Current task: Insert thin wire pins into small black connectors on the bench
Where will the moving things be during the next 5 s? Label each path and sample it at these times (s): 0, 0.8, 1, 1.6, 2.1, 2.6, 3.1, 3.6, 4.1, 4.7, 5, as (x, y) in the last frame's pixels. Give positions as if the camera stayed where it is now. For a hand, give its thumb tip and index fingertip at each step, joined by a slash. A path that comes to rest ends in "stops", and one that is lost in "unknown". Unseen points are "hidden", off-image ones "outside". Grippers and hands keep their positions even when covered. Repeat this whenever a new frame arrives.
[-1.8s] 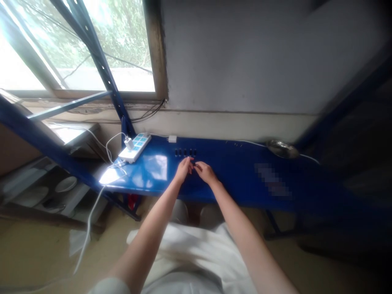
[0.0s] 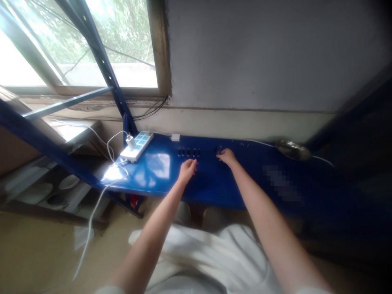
small black connector: (198, 152) (199, 153) (199, 153) (200, 163) (199, 164) (198, 164) (197, 166) (197, 166) (197, 166) (216, 154) (215, 153)
left hand: (196, 160)/(197, 165) (196, 161)/(198, 165) (196, 161)/(197, 166) (198, 162)/(198, 160) (198, 162)/(197, 161) (189, 157)/(189, 158) (194, 159)/(197, 164) stops
right hand: (217, 157)/(220, 154) (197, 156)/(199, 155) (198, 156)/(199, 155) (202, 163)/(201, 163) (202, 163)/(201, 165) (201, 163)/(200, 166) (199, 164)/(196, 165) (199, 165)/(195, 165) (199, 165)/(197, 166) (216, 156)/(216, 157) (215, 155)/(215, 155)

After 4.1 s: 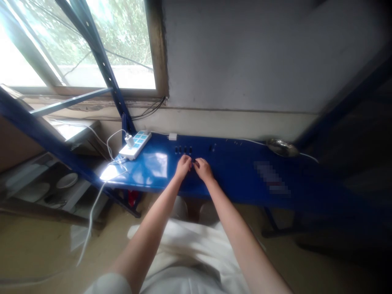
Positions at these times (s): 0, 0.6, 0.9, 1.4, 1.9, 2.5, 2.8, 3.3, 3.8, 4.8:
small black connector: (193, 162) (211, 152) stops
small black connector: (190, 149) (190, 149) (190, 149) (190, 149) (190, 149) (190, 149) (190, 150) (190, 151) (196, 153) (194, 157)
right hand: (195, 163)/(193, 164) (212, 154)/(212, 155) (211, 153)/(211, 154) (214, 154)/(213, 154) (213, 154)/(214, 154) (204, 156)/(204, 153) (190, 155)/(192, 149) (191, 154)/(190, 153) (199, 155)/(196, 150) (199, 155)/(196, 159)

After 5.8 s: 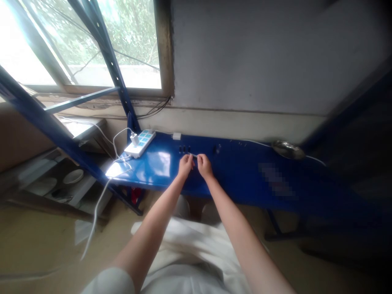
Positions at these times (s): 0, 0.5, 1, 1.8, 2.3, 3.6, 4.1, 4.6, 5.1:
small black connector: (195, 156) (193, 159) (193, 160) (214, 153) stops
small black connector: (189, 149) (189, 149) (189, 149) (189, 149) (189, 149) (189, 149) (190, 150) (190, 150) (199, 155)
left hand: (192, 155)/(193, 160) (191, 156)/(194, 160) (190, 155)/(192, 159) (192, 157)/(191, 159) (193, 158)/(192, 160) (192, 157)/(191, 159) (186, 156)/(186, 157) (186, 156)/(186, 157) (197, 157)/(194, 151)
right hand: (199, 157)/(196, 158) (195, 160)/(192, 160) (194, 162)/(192, 163) (214, 156)/(214, 157) (214, 155)/(214, 156) (213, 156)/(214, 157) (190, 155)/(191, 149) (189, 153)/(189, 153) (203, 156)/(198, 151)

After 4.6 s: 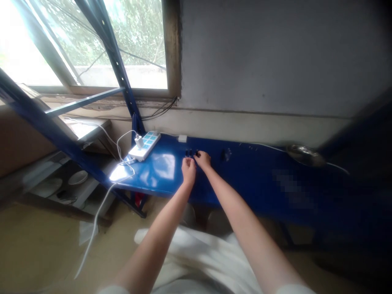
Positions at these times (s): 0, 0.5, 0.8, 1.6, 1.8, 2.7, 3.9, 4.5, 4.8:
small black connector: (197, 154) (207, 160) (207, 164) (209, 165) (209, 164) (209, 165) (207, 162) (203, 164) (203, 165)
left hand: (192, 160)/(192, 161) (204, 162)/(200, 155) (205, 163)/(204, 161) (205, 162)/(204, 166) (204, 161)/(203, 171) (203, 160)/(202, 171) (203, 164)/(202, 162) (198, 161)/(199, 157) (198, 162)/(199, 158)
right hand: (195, 156)/(195, 156) (210, 160)/(205, 155) (211, 164)/(209, 156) (213, 160)/(212, 168) (214, 160)/(212, 169) (214, 160)/(213, 169) (211, 161)/(210, 162) (204, 165)/(202, 164) (203, 165)/(204, 166)

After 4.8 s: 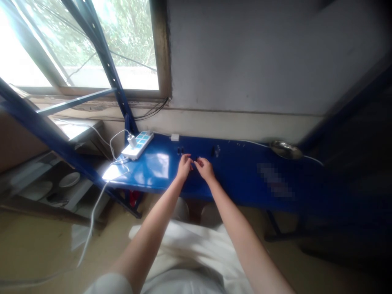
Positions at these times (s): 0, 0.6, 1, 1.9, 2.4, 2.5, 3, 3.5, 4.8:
small black connector: (194, 162) (212, 157) stops
small black connector: (182, 151) (182, 151) (182, 151) (182, 151) (182, 151) (182, 151) (183, 148) (201, 141) (200, 147)
left hand: (190, 159)/(191, 156) (192, 160)/(193, 161) (192, 161)/(193, 160) (194, 162)/(195, 162) (184, 147)/(184, 142) (183, 149)/(183, 145) (181, 150)/(184, 150) (198, 137)/(194, 144) (197, 144)/(193, 156)
right hand: (195, 162)/(196, 164) (213, 159)/(213, 159) (215, 160)/(215, 160) (216, 163)/(218, 162) (209, 165)/(209, 164) (205, 166)/(205, 165) (204, 167)/(203, 166) (211, 144)/(206, 154) (207, 143)/(206, 155)

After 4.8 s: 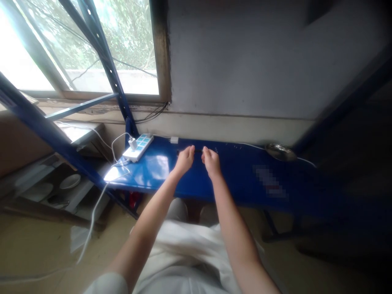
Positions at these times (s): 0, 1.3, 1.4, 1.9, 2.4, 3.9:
small black connector: (198, 149) (198, 153) (198, 153) (201, 149) (211, 160) (211, 163)
small black connector: (178, 153) (178, 153) (178, 153) (178, 153) (178, 153) (192, 150)
left hand: (195, 147)/(192, 158) (197, 149)/(196, 151) (198, 149)/(197, 152) (201, 147)/(198, 147) (212, 161)/(210, 159) (193, 149)/(193, 149)
right hand: (205, 146)/(204, 157) (201, 156)/(201, 155) (200, 156)/(200, 155) (213, 150)/(214, 151) (219, 162)/(219, 161) (217, 168)/(220, 169)

